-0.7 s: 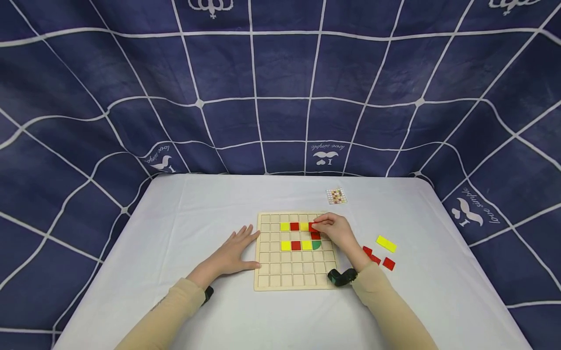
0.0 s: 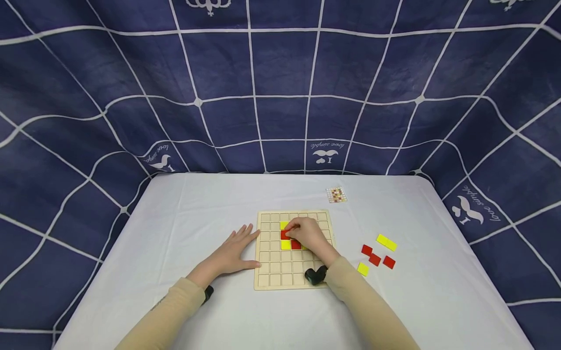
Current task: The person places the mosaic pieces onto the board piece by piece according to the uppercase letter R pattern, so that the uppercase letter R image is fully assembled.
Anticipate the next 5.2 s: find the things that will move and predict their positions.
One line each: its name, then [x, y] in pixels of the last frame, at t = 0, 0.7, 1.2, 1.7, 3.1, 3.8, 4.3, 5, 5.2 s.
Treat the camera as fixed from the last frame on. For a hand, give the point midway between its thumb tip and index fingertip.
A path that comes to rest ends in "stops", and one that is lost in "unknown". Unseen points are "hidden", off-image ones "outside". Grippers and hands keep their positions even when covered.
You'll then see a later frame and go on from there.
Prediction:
yellow square tile: [391, 246] [391, 246] [391, 246] [391, 246] [351, 232] [288, 259] [287, 267] stops
right hand: [282, 235] [292, 228] [351, 215] [389, 235] [349, 235] [287, 262] [284, 269] [299, 253] [325, 239]

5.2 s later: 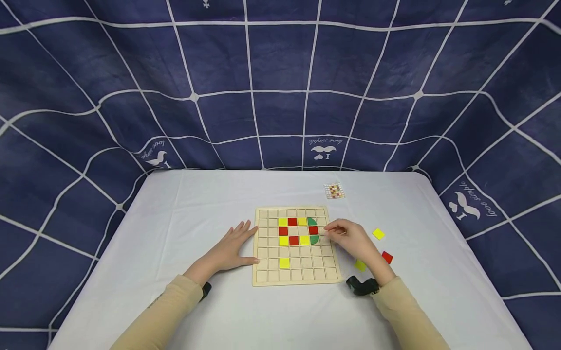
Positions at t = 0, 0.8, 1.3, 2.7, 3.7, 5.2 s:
red square tile: [364, 246] [364, 246] [364, 244] [284, 250] stops
right hand: [323, 235] [363, 249] [362, 248] [281, 252] [299, 243] [369, 257]

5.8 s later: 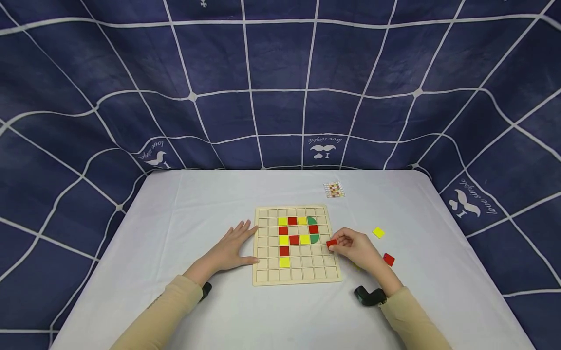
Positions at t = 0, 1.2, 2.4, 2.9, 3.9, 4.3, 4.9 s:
red square tile: [331, 243] [286, 272] stops
yellow square tile: [361, 263] [361, 263] [361, 263] [361, 261] [328, 239] [299, 246] [294, 250]
right hand: [329, 249] [282, 276] [347, 256] [356, 266] [324, 246] [297, 250] [292, 252]

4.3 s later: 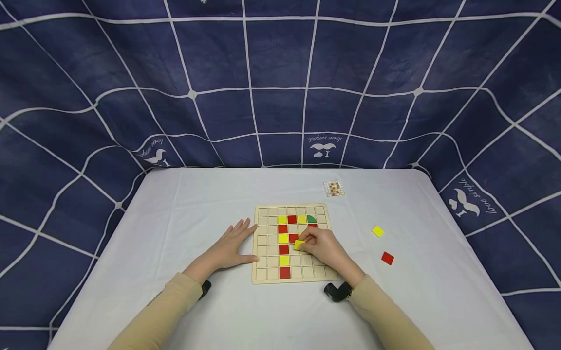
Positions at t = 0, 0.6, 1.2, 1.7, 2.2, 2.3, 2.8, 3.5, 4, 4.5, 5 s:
red square tile: [387, 258] [387, 258] [387, 258] [387, 258] [387, 257] [385, 257] [345, 245] [309, 257] stops
right hand: [297, 248] [292, 251] [334, 244] [378, 253] [382, 261] [380, 262] [342, 252] [305, 261] [303, 262] [331, 241] [377, 230]

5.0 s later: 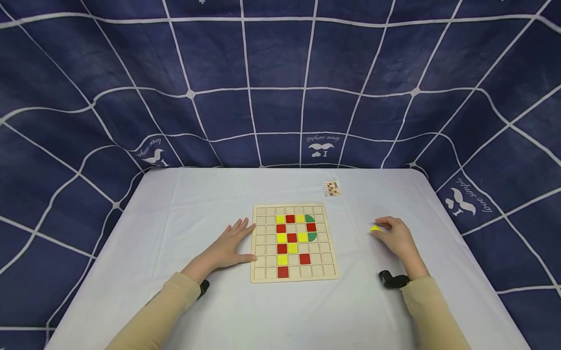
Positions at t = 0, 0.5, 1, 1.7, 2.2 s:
yellow square tile: [374, 228] [375, 228] [361, 234] [322, 263] [317, 270]
right hand: [374, 229] [375, 232] [362, 235] [320, 266] [315, 272]

